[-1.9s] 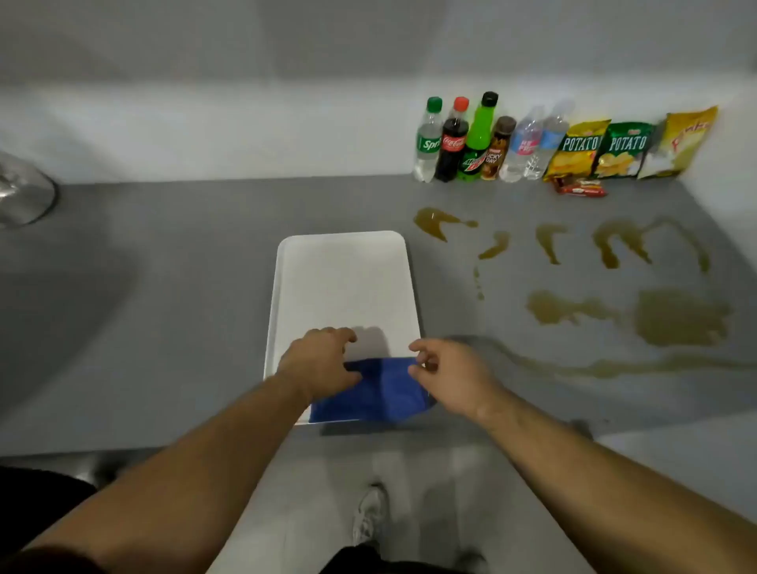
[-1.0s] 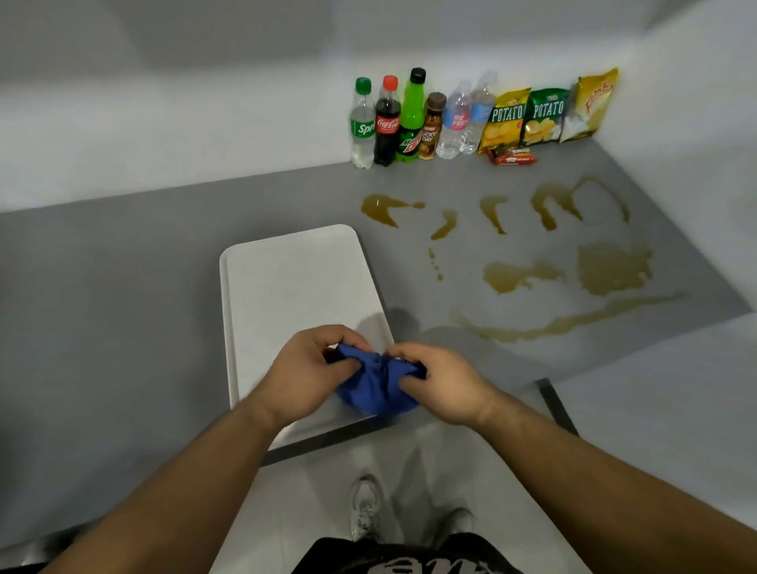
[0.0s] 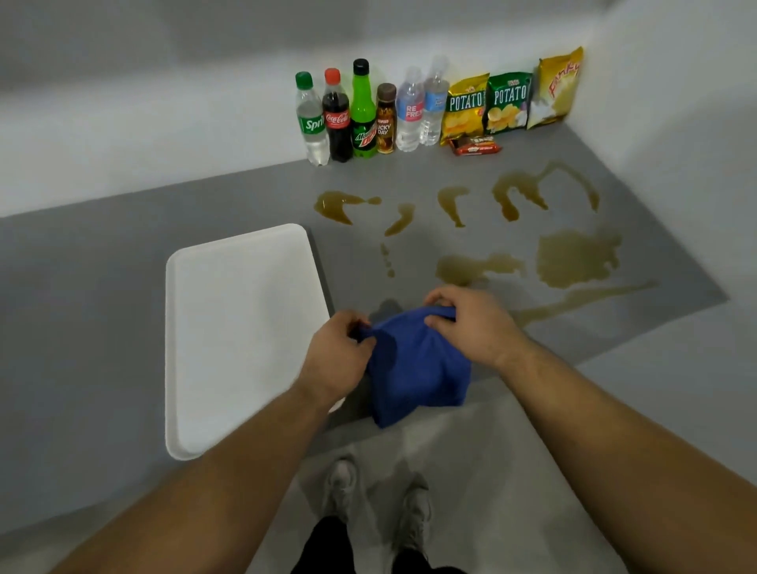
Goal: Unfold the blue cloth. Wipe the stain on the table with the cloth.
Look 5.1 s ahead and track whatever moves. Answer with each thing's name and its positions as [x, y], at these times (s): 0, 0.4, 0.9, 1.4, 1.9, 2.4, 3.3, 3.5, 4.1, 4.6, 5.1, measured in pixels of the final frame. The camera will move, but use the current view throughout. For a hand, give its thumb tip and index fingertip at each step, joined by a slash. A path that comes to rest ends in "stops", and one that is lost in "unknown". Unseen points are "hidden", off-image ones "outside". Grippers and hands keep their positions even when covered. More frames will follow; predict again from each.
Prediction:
blue cloth: [415, 362] [405, 362] [400, 369] [411, 339] [404, 311] [409, 320] [391, 277] [393, 285] [386, 276] [379, 257] [368, 235]
left hand: [369, 340]/[370, 331] [356, 331]/[358, 325] [312, 315]/[312, 291] [316, 311]/[313, 289] [317, 313]/[313, 292] [321, 287]/[307, 261] [323, 276]/[310, 252] [324, 274]/[308, 248] [324, 269]/[309, 247] [317, 238]/[304, 221] [307, 236]/[303, 224]
right hand: [428, 318]/[425, 307] [418, 320]/[423, 306] [359, 381]/[369, 342] [370, 341]/[387, 299] [362, 314]/[379, 275] [373, 321]/[385, 284] [354, 276]/[368, 243] [357, 292]/[367, 254] [353, 286]/[357, 250] [348, 264]/[353, 232] [337, 236]/[343, 207]

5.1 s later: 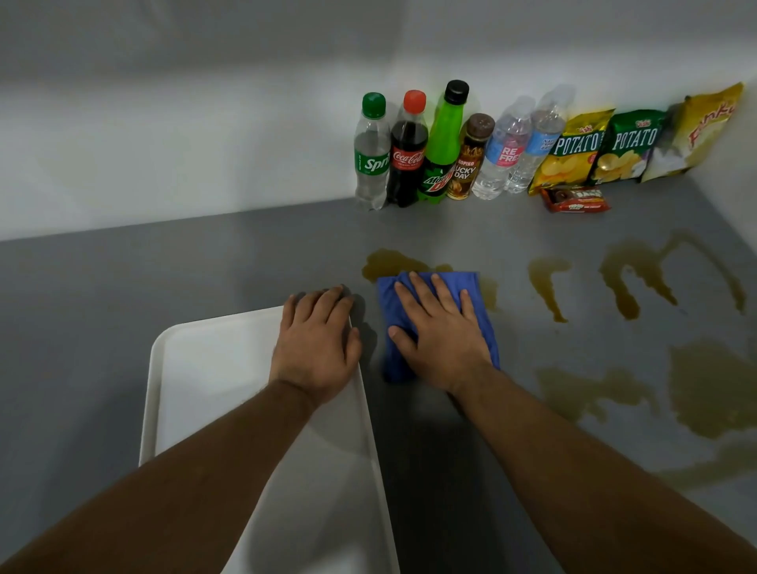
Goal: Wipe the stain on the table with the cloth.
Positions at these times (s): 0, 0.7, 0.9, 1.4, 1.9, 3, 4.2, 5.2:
blue cloth: [436, 325] [421, 327] [463, 326] [455, 308] [428, 273] [424, 276] [440, 307] [503, 472]
left hand: [355, 326]/[347, 299] [353, 328]/[347, 300] [355, 328]/[348, 299] [357, 327]/[341, 296] [359, 328]/[339, 298] [357, 327]/[333, 295] [346, 328]/[333, 294] [414, 390]/[415, 352]
right hand: [394, 324]/[403, 279] [390, 329]/[388, 290] [439, 318]/[438, 287] [431, 305]/[428, 271] [396, 275]/[392, 241] [393, 276]/[385, 241] [398, 304]/[408, 268] [446, 467]/[469, 408]

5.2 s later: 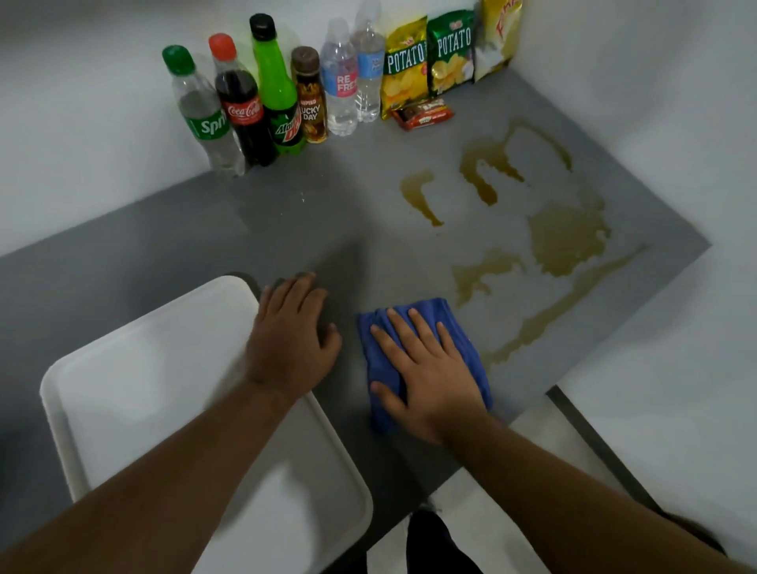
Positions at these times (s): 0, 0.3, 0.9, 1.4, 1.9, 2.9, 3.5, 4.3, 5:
blue cloth: [421, 362] [448, 332] [476, 370] [504, 376] [515, 370] [495, 314] [495, 288] [494, 264] [490, 247]
left hand: [326, 327]/[318, 295] [352, 341]/[339, 303] [388, 341]/[377, 309] [393, 343]/[384, 310] [390, 342]/[380, 310] [416, 318]/[407, 282] [409, 301]/[403, 278] [381, 234]/[373, 212] [380, 235]/[372, 212]
right hand: [375, 378]/[381, 324] [396, 343]/[412, 287] [431, 384]/[437, 327] [466, 391]/[468, 336] [475, 383]/[475, 330] [447, 318]/[449, 271] [448, 290]/[456, 245] [451, 279]/[451, 231] [449, 250]/[450, 208]

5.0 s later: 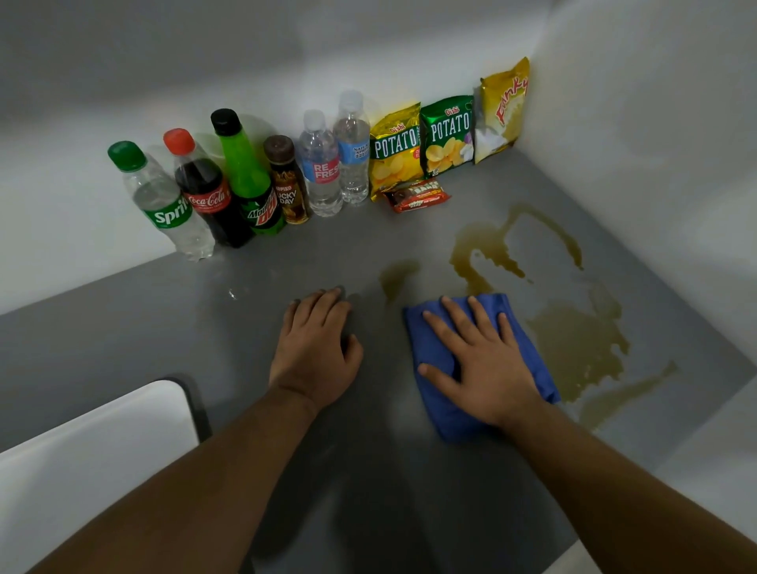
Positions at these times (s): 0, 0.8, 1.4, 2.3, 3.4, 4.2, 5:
blue cloth: [475, 363] [431, 322] [421, 304] [430, 311] [479, 295] [483, 285] [506, 244]
left hand: [349, 337]/[343, 307] [343, 337]/[342, 305] [342, 338]/[337, 309] [343, 337]/[339, 310] [348, 335]/[340, 306] [408, 288]/[400, 257] [411, 288]/[400, 260]
right hand: [426, 363]/[433, 309] [388, 319]/[387, 281] [379, 294]/[381, 261] [388, 297]/[397, 263] [437, 282]/[452, 248] [445, 273]/[443, 242] [474, 228]/[481, 203]

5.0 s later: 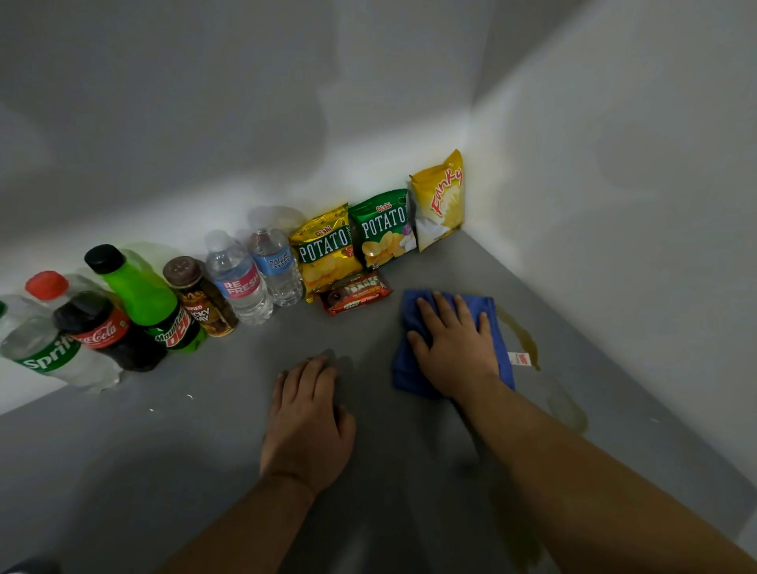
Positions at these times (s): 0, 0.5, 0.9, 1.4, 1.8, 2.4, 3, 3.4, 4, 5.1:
blue cloth: [452, 343] [464, 338] [460, 360] [471, 332] [474, 414] [474, 487] [483, 566] outside outside outside
left hand: [340, 410]/[331, 374] [340, 410]/[331, 374] [342, 409]/[332, 371] [340, 409]/[332, 372] [341, 408]/[330, 374] [339, 415]/[333, 384] [360, 503]/[366, 465] [362, 540]/[373, 502] [368, 542]/[374, 500] [474, 494]/[472, 452]
right hand: [415, 329]/[423, 297] [427, 323]/[437, 290] [416, 348]/[422, 310] [427, 320]/[450, 288] [425, 408]/[437, 355] [419, 480]/[437, 414] [420, 547]/[445, 467] outside/[449, 551] outside/[503, 564] outside/[575, 519]

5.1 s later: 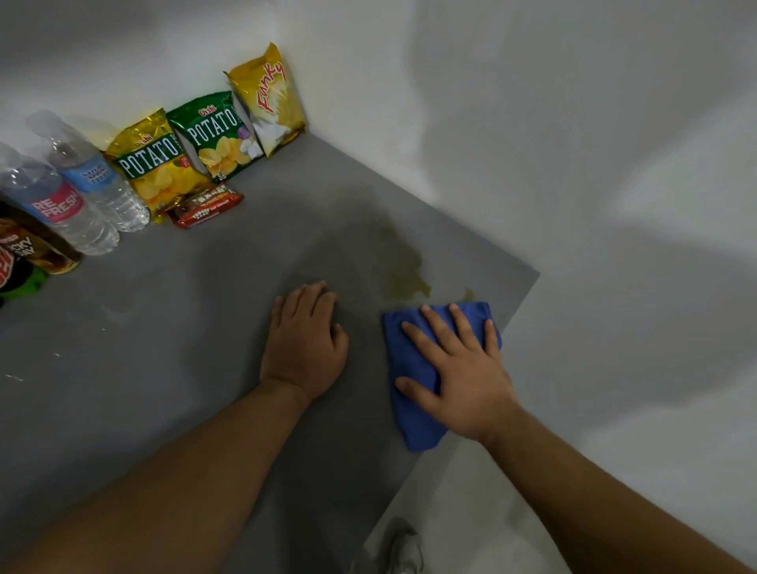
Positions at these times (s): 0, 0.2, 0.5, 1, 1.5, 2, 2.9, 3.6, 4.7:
blue cloth: [440, 368] [439, 345] [456, 350] [456, 336] [446, 309] [425, 297] [418, 287] [469, 294] [364, 219]
left hand: [333, 330]/[329, 302] [335, 327]/[329, 299] [334, 327]/[328, 301] [335, 327]/[329, 300] [335, 327]/[330, 300] [335, 325]/[330, 298] [314, 290]/[314, 265] [313, 292]/[314, 266] [299, 245]/[285, 224]
right hand: [401, 377]/[409, 322] [388, 340]/[404, 291] [418, 357]/[426, 306] [415, 345]/[416, 294] [398, 310]/[408, 263] [376, 296]/[387, 252] [374, 287]/[384, 243] [430, 298]/[444, 250] [322, 222]/[327, 187]

